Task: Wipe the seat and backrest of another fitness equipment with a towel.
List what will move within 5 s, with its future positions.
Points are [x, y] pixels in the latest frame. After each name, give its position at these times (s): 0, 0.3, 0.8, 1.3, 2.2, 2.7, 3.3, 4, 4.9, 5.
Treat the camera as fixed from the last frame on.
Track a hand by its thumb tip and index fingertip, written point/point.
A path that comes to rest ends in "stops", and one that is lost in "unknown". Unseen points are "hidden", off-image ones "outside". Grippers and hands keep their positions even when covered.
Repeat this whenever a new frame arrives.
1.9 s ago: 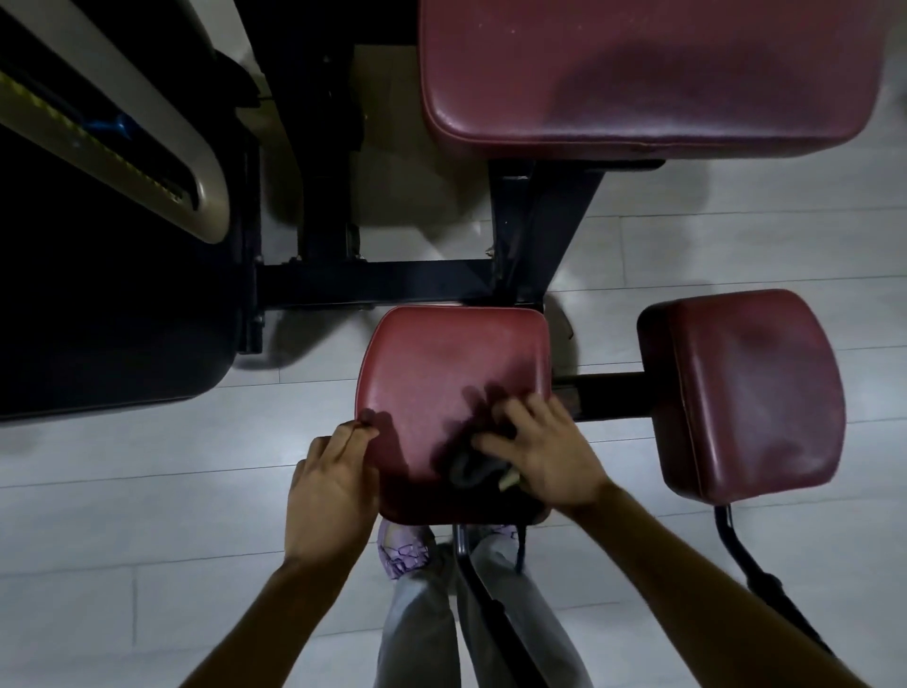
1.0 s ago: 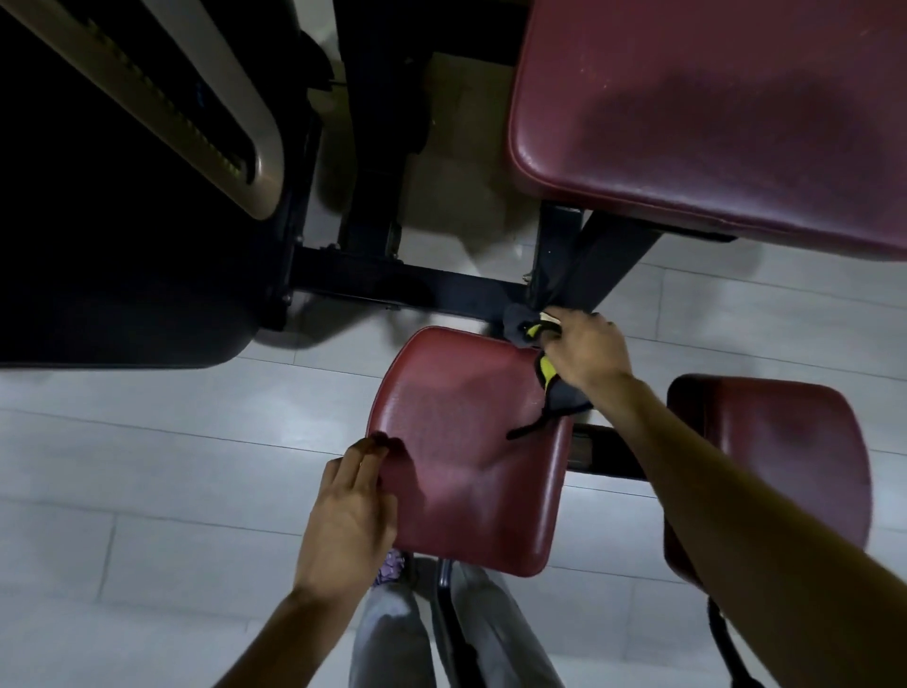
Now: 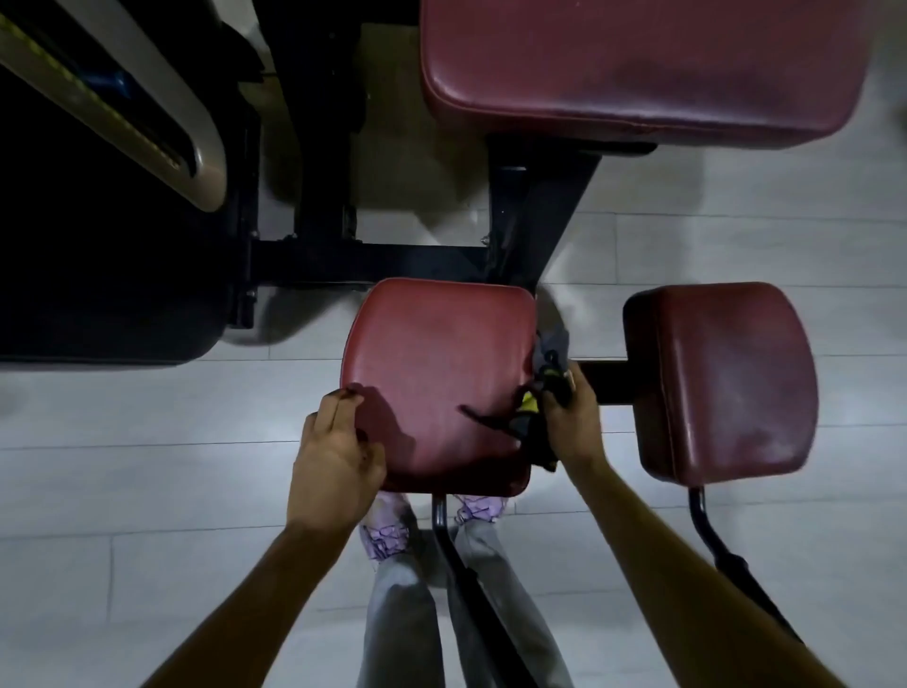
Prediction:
dark gray and yellow towel: [543, 397] [540, 442] [541, 446] [519, 489] [452, 507] [409, 511] [457, 503] [351, 478] [339, 454] [328, 417]
left hand: [368, 445]/[360, 401] [364, 455]/[360, 402] [368, 453]/[357, 403] [358, 457]/[357, 401] [340, 505]/[317, 485] [405, 472]/[379, 489] [457, 497]/[458, 494] [369, 492]/[370, 473] [343, 447]/[359, 452] [337, 412]/[356, 415]
right hand: [543, 393]/[543, 371] [544, 429]/[535, 409] [545, 459]/[537, 428] [513, 504]/[520, 468] [458, 507]/[474, 491] [436, 511]/[435, 513] [559, 415]/[553, 408] [513, 411]/[524, 386] stops

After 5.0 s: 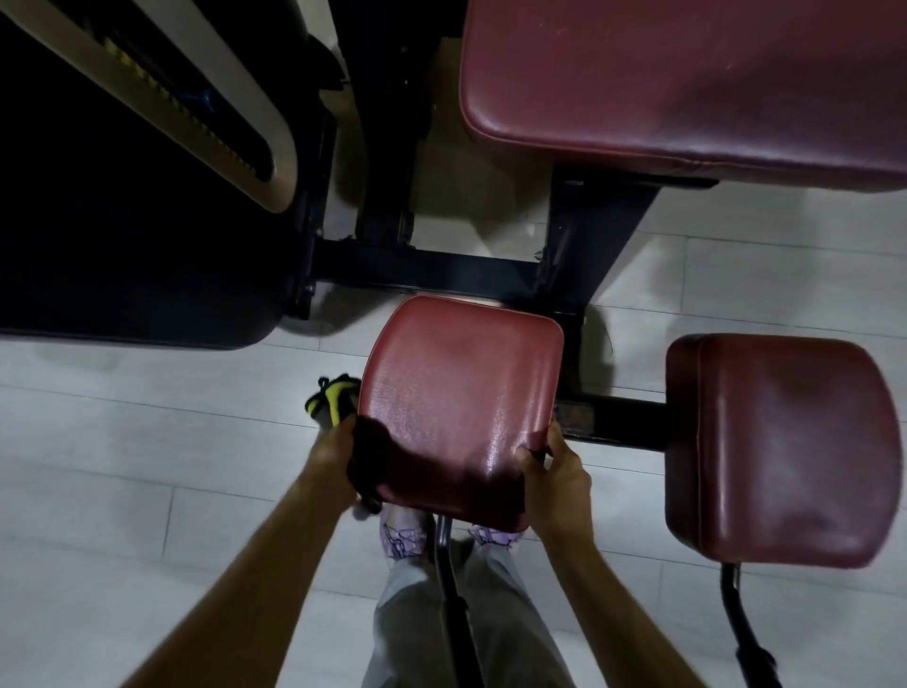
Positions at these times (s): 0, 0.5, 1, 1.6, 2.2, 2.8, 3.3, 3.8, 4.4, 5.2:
dark gray and yellow towel: [344, 423] [353, 350] [467, 279] [470, 278] [348, 424] [360, 479] [475, 526] [552, 495] [582, 352] [453, 489]
left hand: [354, 419]/[371, 424] [361, 360]/[373, 364] [482, 287]/[471, 279] [464, 282]/[465, 281] [348, 450]/[356, 423] [371, 520]/[365, 485] [504, 535]/[462, 531] [544, 507]/[555, 522] [422, 467]/[430, 452] [363, 455]/[368, 431]
right hand: [521, 446]/[544, 416] [525, 450]/[540, 414] [524, 450]/[548, 408] [519, 445]/[537, 411] [521, 446]/[544, 411] [520, 447]/[540, 415] [603, 494]/[618, 485] [568, 495]/[540, 510] [573, 368]/[580, 370] [496, 489]/[447, 476]

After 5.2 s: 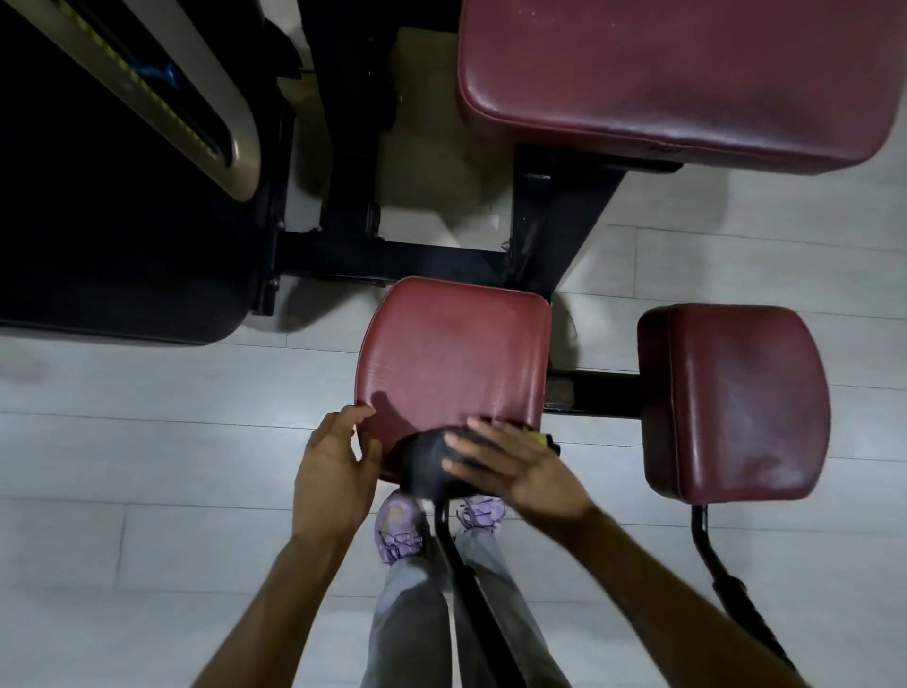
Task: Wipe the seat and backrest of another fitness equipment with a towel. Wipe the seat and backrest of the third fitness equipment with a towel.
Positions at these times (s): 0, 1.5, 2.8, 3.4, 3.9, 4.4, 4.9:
dark gray and yellow towel: [456, 461] outside hidden outside outside [520, 70] [591, 97]
right hand: [498, 458]/[451, 450] outside unknown

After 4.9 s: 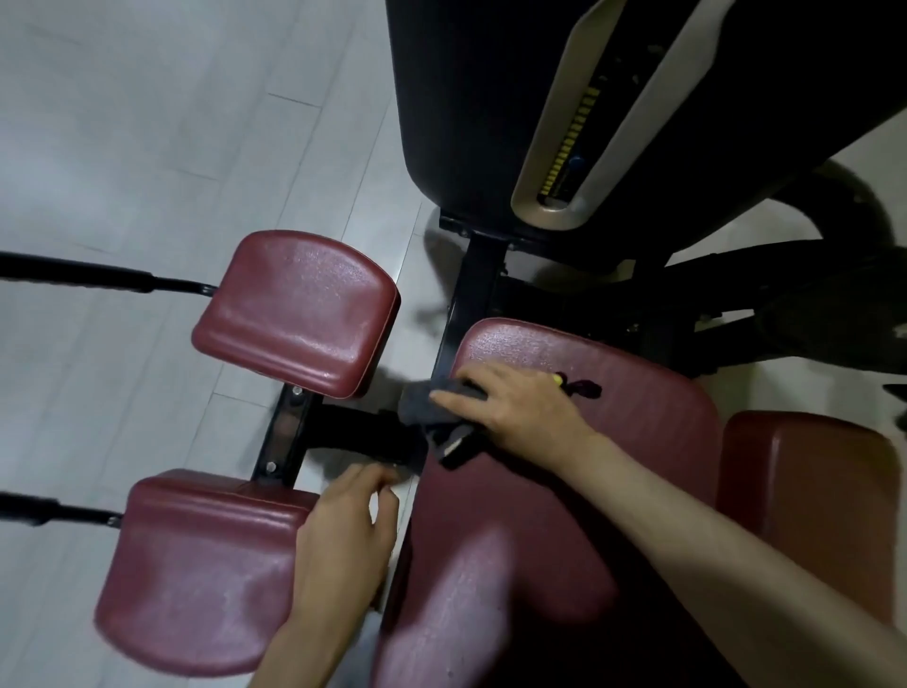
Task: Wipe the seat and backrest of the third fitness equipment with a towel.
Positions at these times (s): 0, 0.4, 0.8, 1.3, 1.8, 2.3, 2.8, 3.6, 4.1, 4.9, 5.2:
dark gray and yellow towel: [461, 414] [466, 368] [433, 517] [384, 685] [489, 512] outside [576, 458] [593, 479] [677, 365] [651, 443] [601, 669]
left hand: [384, 490]/[401, 482] [367, 480]/[387, 469] [316, 546]/[336, 533] [292, 643]/[314, 633] [324, 637]/[344, 643] [405, 598]/[420, 592] [468, 548]/[474, 536] [504, 532]/[514, 500] [500, 525]/[514, 495] [506, 533]/[514, 503] [451, 608]/[461, 576]
right hand: [470, 405]/[442, 389] [470, 397]/[462, 360] [452, 507]/[420, 484] outside/[375, 671] [506, 520]/[493, 481] outside [599, 492]/[583, 439] [609, 522]/[603, 466] [696, 384]/[688, 336] [677, 481]/[666, 423] outside/[619, 657]

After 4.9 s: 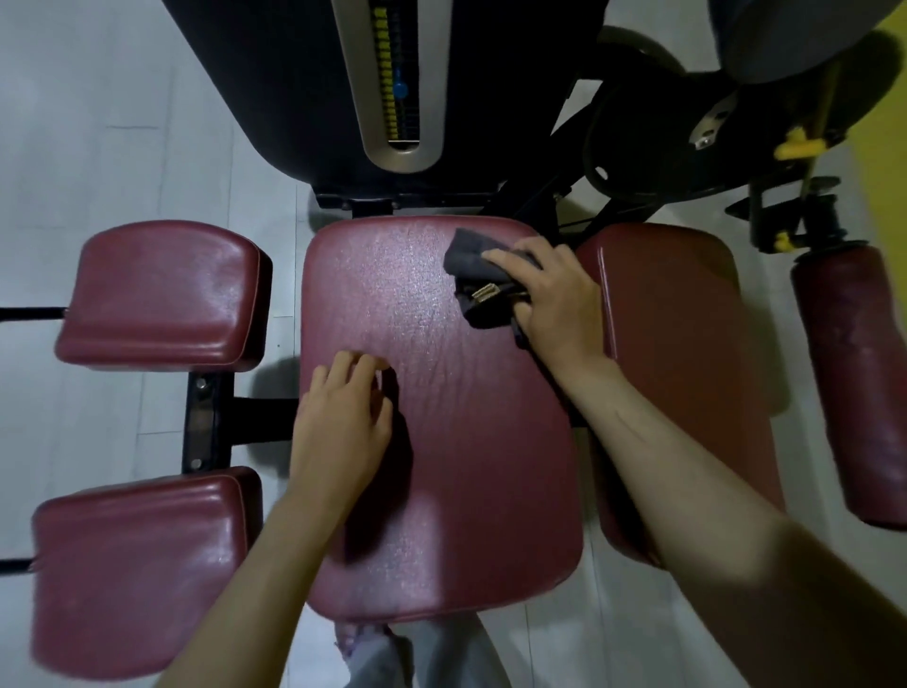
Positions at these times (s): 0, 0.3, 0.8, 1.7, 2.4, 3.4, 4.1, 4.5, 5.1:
dark gray and yellow towel: [490, 281] [503, 488] [455, 512] [602, 495] [577, 366] [542, 239] [420, 204] [391, 202] [293, 315]
left hand: [380, 399]/[381, 371] [337, 472]/[340, 442] [206, 622]/[212, 589] [290, 585]/[294, 540] [304, 505]/[314, 470] [345, 368]/[353, 345] [344, 360]/[350, 346] [341, 361]/[350, 349] [208, 419]/[224, 401]
right hand: [525, 308]/[493, 257] [543, 521]/[510, 467] [470, 557]/[446, 492] [621, 524]/[633, 496] [558, 352]/[578, 352] [498, 216]/[509, 199] [413, 214]/[414, 201] [389, 208]/[398, 200] [283, 372]/[302, 349]

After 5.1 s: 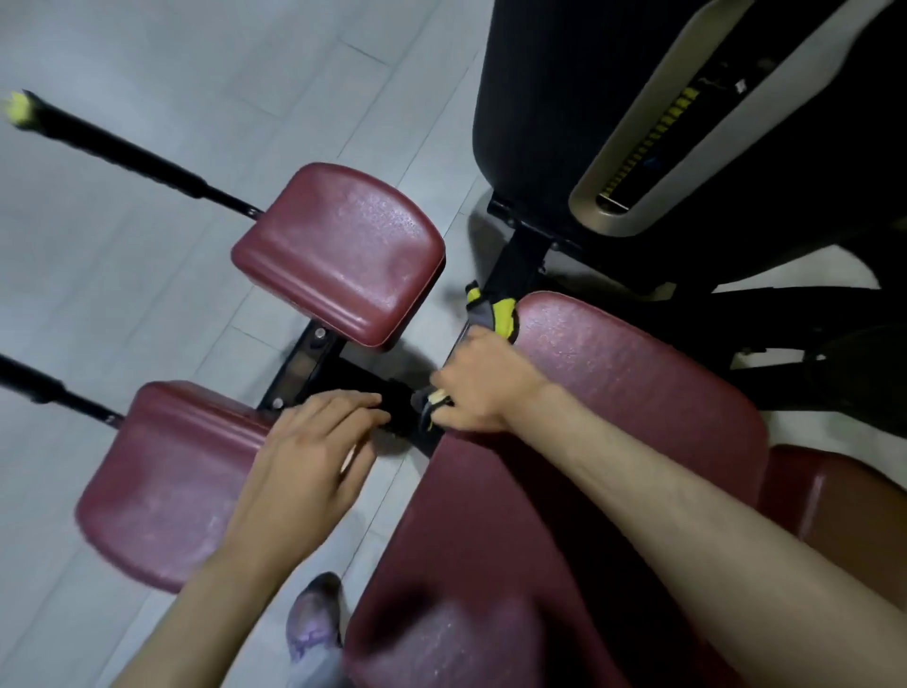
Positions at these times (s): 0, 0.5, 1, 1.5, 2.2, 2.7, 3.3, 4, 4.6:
dark gray and yellow towel: [468, 355] [483, 313] [361, 552] [351, 586] outside outside outside outside outside
left hand: [367, 441]/[383, 424] [314, 462]/[331, 446] [228, 558]/[247, 524] [181, 663]/[201, 645] outside/[177, 687] outside/[252, 675] outside outside outside
right hand: [433, 409]/[455, 388] [460, 341]/[485, 326] [346, 620]/[365, 577] [292, 654]/[331, 626] outside unknown

